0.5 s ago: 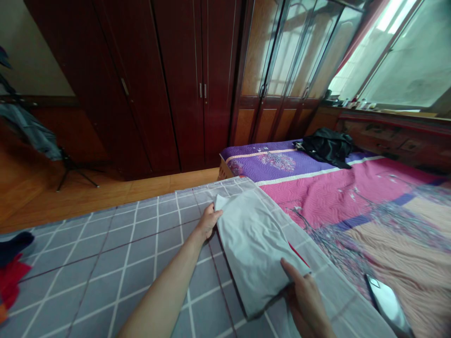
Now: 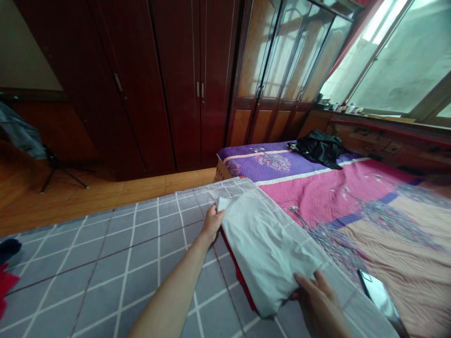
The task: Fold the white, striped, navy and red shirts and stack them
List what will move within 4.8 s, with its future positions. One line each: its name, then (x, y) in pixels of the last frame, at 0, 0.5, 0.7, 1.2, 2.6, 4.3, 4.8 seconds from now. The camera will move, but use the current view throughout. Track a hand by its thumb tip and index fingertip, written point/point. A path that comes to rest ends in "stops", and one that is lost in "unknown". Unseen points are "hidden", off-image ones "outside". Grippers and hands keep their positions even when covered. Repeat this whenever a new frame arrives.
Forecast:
folded white shirt: (266, 246) (235, 250) stops
left hand: (227, 212)/(227, 205) (219, 210)/(212, 194) (232, 216)/(237, 202) (243, 228)/(234, 210) (237, 243)/(226, 215) outside outside

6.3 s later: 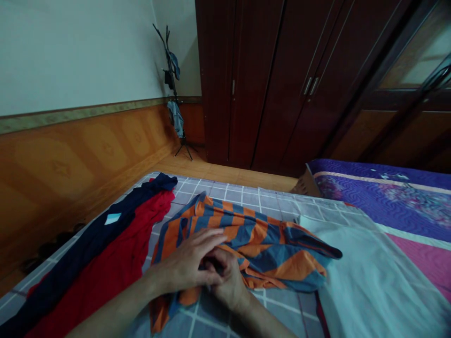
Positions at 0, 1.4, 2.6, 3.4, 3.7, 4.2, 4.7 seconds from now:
orange and blue striped shirt: (240, 242) (249, 238) (208, 221) stops
left hand: (218, 283)/(228, 238) (224, 252)/(229, 251) (170, 232)/(171, 223) (166, 230)/(169, 220) (166, 230)/(165, 221) (166, 228)/(165, 221) (170, 232)/(165, 239)
right hand: (208, 267)/(199, 266) (236, 234)/(236, 223) (227, 226)/(224, 226) (229, 225)/(228, 226) (233, 225)/(232, 228) stops

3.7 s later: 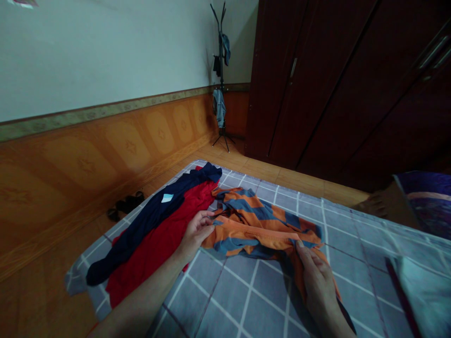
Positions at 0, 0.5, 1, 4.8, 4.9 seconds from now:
orange and blue striped shirt: (261, 227) (261, 228) (262, 227) (279, 278) (278, 277)
left hand: (215, 226)/(213, 216) (215, 224)/(213, 216) (217, 229)/(211, 233) (209, 275)/(216, 272) (228, 239)/(232, 240)

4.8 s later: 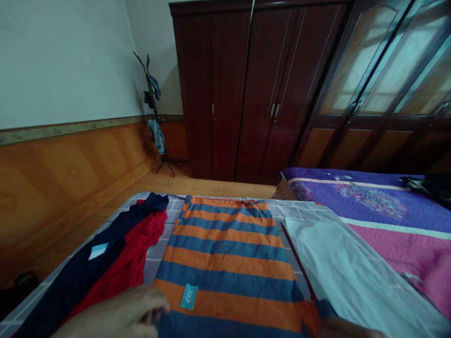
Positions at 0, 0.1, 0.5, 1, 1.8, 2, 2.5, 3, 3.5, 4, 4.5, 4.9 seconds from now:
orange and blue striped shirt: (227, 268) (225, 267) (227, 258) (222, 248) (224, 244) (222, 244) (225, 252) (228, 251) (231, 245) (231, 246) (229, 249) (226, 250)
left hand: (167, 302)/(175, 296) (181, 257)/(186, 257) (193, 205)/(190, 206) (180, 200)/(179, 201) (181, 202)/(180, 198) (180, 201)/(180, 196) (186, 199)/(186, 200) (183, 200)/(187, 196) (187, 203)/(191, 196) (185, 201)/(188, 198) stops

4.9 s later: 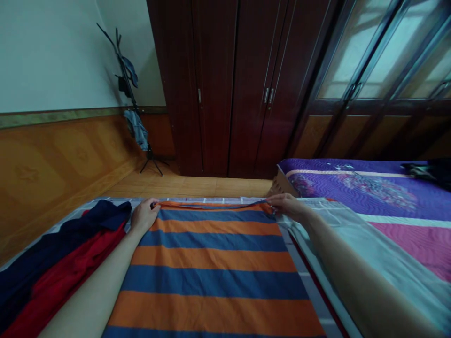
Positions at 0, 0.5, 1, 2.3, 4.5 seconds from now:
orange and blue striped shirt: (213, 274) (211, 274) (212, 275) (213, 272) (187, 312)
left hand: (158, 205)/(160, 203) (158, 204)/(159, 203) (158, 204)/(159, 203) (160, 203)/(158, 204) (99, 289)/(107, 282)
right hand: (266, 203)/(263, 207) (264, 215)/(262, 213) (263, 215)/(262, 216) (262, 205)/(268, 211) unknown

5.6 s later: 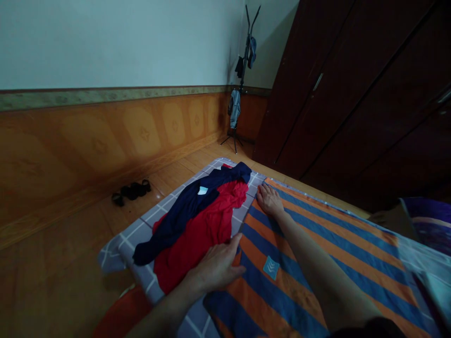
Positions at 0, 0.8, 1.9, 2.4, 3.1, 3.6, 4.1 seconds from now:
orange and blue striped shirt: (307, 268) (331, 314) (338, 285) (328, 278) (335, 276) (331, 282) (330, 282)
left hand: (242, 266)/(242, 232) (210, 258)/(206, 239) (246, 263)/(244, 251) (227, 218)/(226, 219) (214, 242)/(208, 238) (206, 256)/(201, 257) (218, 236)/(218, 232)
right hand: (259, 193)/(260, 186) (240, 262)/(245, 237) (245, 258)/(239, 242) (243, 274)/(242, 243) (241, 276)/(239, 244) (241, 273)/(240, 244) (240, 278)/(238, 248)

